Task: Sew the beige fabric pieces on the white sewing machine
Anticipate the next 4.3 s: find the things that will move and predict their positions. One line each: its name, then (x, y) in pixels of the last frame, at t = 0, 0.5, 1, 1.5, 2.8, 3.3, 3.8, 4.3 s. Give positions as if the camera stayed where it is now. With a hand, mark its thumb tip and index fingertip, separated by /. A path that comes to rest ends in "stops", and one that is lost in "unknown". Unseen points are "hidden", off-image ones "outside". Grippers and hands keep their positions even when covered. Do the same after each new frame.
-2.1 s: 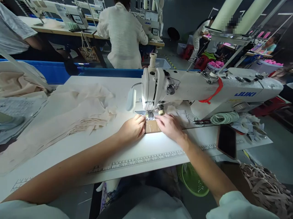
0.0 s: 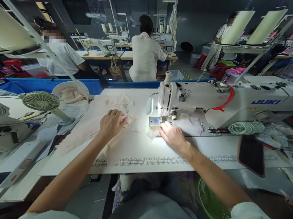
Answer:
sheer beige fabric panel: (98, 125) (93, 115) (114, 127) (138, 141) (131, 135) (131, 134) (131, 133) (131, 130)
small white fabric piece: (153, 132) (156, 133) (155, 132) (159, 130) (162, 129) (167, 124) (168, 121) (169, 121)
left hand: (127, 119)/(124, 120) (95, 93)/(95, 106) (142, 126)/(138, 131) (157, 127)/(155, 129) (157, 136)/(161, 132) (158, 130)/(160, 130) stops
right hand: (161, 129)/(161, 131) (171, 130)/(168, 133) (165, 138)/(159, 136) (165, 137)/(159, 134) (165, 134)/(160, 131) (173, 127)/(167, 126) (171, 125)/(167, 124) (170, 118)/(171, 123)

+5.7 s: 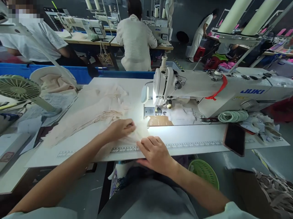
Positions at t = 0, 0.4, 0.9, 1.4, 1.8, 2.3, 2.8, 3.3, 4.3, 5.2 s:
sheer beige fabric panel: (126, 141) (98, 189) (120, 172) hidden hidden hidden hidden hidden hidden hidden
sheer beige fabric panel: (120, 144) (83, 192) (112, 174) hidden hidden hidden hidden hidden hidden hidden
small white fabric piece: (142, 129) (135, 198) (130, 167) hidden hidden hidden hidden hidden hidden hidden
sheer beige fabric panel: hidden hidden hidden hidden hidden hidden (85, 117) (93, 115) (124, 133) (126, 132)
left hand: (135, 126)/(130, 130) (82, 183)/(78, 194) (120, 169)/(113, 173) unknown
right hand: (134, 160)/(136, 149) (145, 180)/(147, 184) (151, 166)/(152, 169) (185, 125)/(182, 126) (182, 113)/(180, 114) (183, 116)/(181, 117) (188, 113)/(186, 113) (184, 114)/(181, 114) (158, 123)/(158, 124) (156, 124)/(155, 123)

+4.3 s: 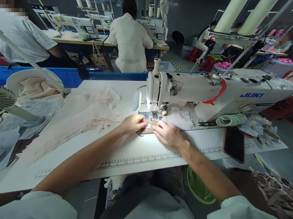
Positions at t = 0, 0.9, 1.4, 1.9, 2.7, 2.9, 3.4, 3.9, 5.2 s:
small white fabric piece: (176, 120) (176, 120) (176, 120) (175, 119) (169, 118) (168, 117) (164, 118) (146, 131) hidden
sheer beige fabric panel: (117, 143) (119, 142) (118, 150) (121, 144) (121, 142) (121, 141) (118, 139) (117, 149) (104, 134)
sheer beige fabric panel: hidden hidden hidden hidden hidden hidden hidden (82, 121) (79, 131)
left hand: (147, 124)/(143, 127) (147, 123)/(144, 125) (146, 134)/(150, 130) (148, 125)/(151, 124) (149, 126)/(149, 127) (149, 124)/(150, 125) (145, 118)/(146, 119) (144, 130)/(138, 137) (93, 109)/(96, 112)
right hand: (154, 130)/(154, 131) (151, 131)/(150, 130) (152, 130)/(151, 129) (162, 122)/(157, 119) (160, 113)/(162, 119) (160, 113)/(162, 119) (160, 117)/(161, 122) (141, 130)/(145, 122) unknown

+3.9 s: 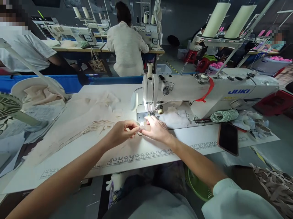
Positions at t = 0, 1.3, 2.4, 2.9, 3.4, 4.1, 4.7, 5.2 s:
small white fabric piece: (144, 130) hidden (149, 125) (150, 124) (151, 124) (154, 119) (157, 117) (157, 117)
sheer beige fabric panel: (117, 146) (105, 134) stops
sheer beige fabric panel: (85, 122) (81, 131) (126, 136) (126, 135) (126, 136) (117, 133) (117, 131) (119, 128)
left hand: (141, 129)/(136, 135) (94, 111)/(96, 114) (144, 122)/(142, 124) (145, 122)/(142, 124) (144, 122)/(142, 124) (145, 128)/(149, 126) (147, 126)/(148, 125) (147, 126)/(147, 126)

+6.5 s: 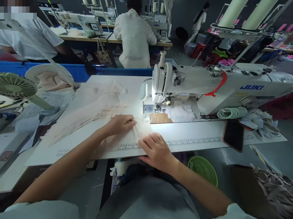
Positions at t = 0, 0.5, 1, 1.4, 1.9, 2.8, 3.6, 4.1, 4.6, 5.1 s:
small white fabric piece: (143, 130) (149, 173) (137, 162) hidden hidden hidden hidden hidden hidden hidden
sheer beige fabric panel: (125, 140) (112, 177) (123, 169) hidden hidden hidden hidden hidden hidden hidden
sheer beige fabric panel: (114, 142) (98, 183) (119, 172) hidden hidden hidden hidden hidden hidden hidden
sheer beige fabric panel: hidden hidden hidden hidden hidden (88, 108) (88, 108) (89, 108) (95, 116) (119, 136)
left hand: (136, 121)/(129, 126) (102, 176)/(96, 186) (117, 165)/(117, 168) (161, 163)/(170, 161) (176, 111)/(174, 109) (167, 113)/(168, 115) (101, 107)/(103, 100) (125, 104)/(124, 105) (122, 103)/(119, 104) (154, 114)/(149, 116)
right hand: (136, 157)/(136, 144) (156, 161)/(157, 166) (153, 169)/(151, 168) (185, 113)/(182, 114) (183, 111)/(181, 111) (184, 112)/(182, 111) (185, 111)/(182, 110) (184, 112)/(179, 113) (154, 137)/(153, 127) (152, 124)/(153, 120)

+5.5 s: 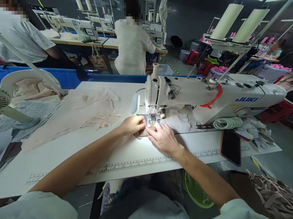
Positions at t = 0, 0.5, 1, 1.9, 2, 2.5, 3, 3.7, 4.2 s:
small white fabric piece: (176, 123) (176, 123) (176, 123) (174, 122) (173, 123) (169, 121) (162, 120) (147, 133) (145, 130)
sheer beige fabric panel: (112, 149) (112, 149) (116, 152) (118, 147) (119, 147) (118, 143) (115, 142) (112, 139) (95, 151)
left hand: (145, 125)/(143, 127) (145, 124)/(143, 126) (146, 133)/(149, 131) (147, 127)/(149, 125) (147, 128)/(149, 126) (147, 127)/(149, 126) (141, 120)/(142, 121) (128, 126)/(124, 133) (114, 113)/(117, 113)
right hand: (148, 135)/(147, 129) (154, 130)/(151, 128) (151, 131)/(150, 131) (157, 124)/(154, 124) (158, 121)/(156, 122) (159, 115)/(160, 121) (160, 119)/(160, 124) (145, 128)/(142, 127) (150, 127)/(148, 130)

